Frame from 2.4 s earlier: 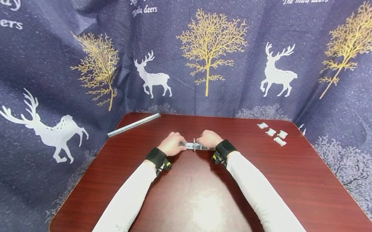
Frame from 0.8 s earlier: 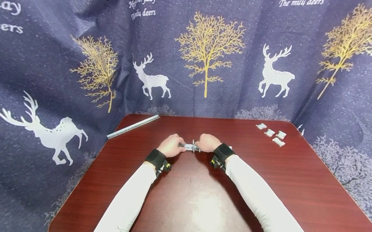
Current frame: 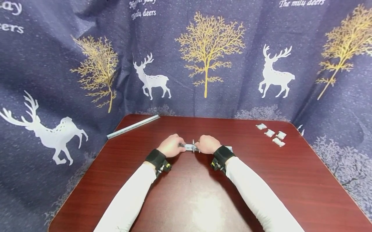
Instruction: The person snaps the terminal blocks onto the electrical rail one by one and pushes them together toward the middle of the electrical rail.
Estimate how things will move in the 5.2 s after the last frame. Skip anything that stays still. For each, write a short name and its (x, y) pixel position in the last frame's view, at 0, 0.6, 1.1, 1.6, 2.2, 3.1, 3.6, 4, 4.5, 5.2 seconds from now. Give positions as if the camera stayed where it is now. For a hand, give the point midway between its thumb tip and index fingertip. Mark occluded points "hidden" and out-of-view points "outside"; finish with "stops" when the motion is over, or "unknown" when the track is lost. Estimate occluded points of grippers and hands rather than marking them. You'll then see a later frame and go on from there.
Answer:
right hand: (198, 147) (198, 147) (198, 148) (198, 147) (221, 139) (266, 140) (281, 140) (277, 142) (275, 145) (275, 147)

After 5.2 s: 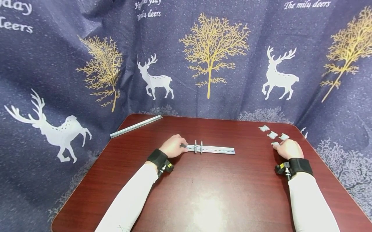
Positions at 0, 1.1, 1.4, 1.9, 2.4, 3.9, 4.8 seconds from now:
gray terminal block: (276, 145) (251, 138) (239, 139) (228, 143) (217, 146) (207, 151) (207, 158)
left hand: (187, 148) (187, 148) (187, 148) (187, 146) (194, 144) (201, 157) (201, 158)
right hand: (278, 149) (251, 139) (240, 140) (229, 144) (218, 148) (207, 155) (207, 160)

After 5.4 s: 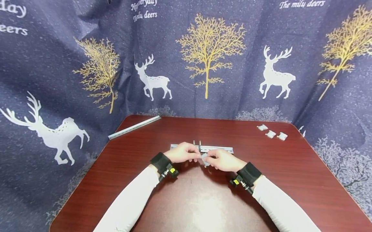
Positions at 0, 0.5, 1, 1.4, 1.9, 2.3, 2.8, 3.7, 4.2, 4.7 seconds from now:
gray terminal block: (205, 159) (210, 157) (212, 154) (212, 150) (210, 146) (209, 145) (207, 146) stops
left hand: (199, 158) (189, 146) (187, 148) stops
right hand: (207, 163) (210, 159) (212, 156) (214, 151) (211, 147) (210, 147) (209, 146) (207, 147) stops

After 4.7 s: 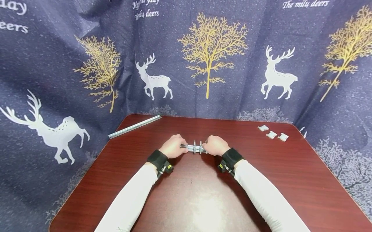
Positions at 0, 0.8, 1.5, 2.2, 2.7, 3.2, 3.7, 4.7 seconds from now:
left hand: (187, 149) (187, 149) (187, 150) (187, 150) (188, 149) (186, 138) (191, 142) (198, 150)

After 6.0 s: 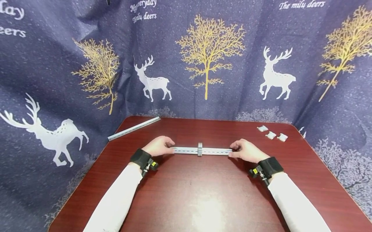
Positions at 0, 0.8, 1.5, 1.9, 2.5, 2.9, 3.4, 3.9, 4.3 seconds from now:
slotted metal rail: (201, 151) (201, 150) (202, 144) (202, 142) (204, 133) (204, 128) stops
gray terminal block: (198, 150) (199, 149) (200, 142) (201, 140) (202, 131) (203, 126) stops
gray terminal block: (200, 150) (200, 149) (202, 142) (202, 140) (203, 131) (204, 126) stops
gray terminal block: (202, 150) (202, 149) (203, 142) (203, 140) (205, 131) (205, 126) stops
left hand: (174, 149) (172, 151) (176, 143) (175, 143) (180, 135) (182, 133) (183, 130) (179, 130) (164, 125)
right hand: (229, 152) (229, 153) (230, 147) (229, 145) (228, 140) (227, 135) (225, 133) stops

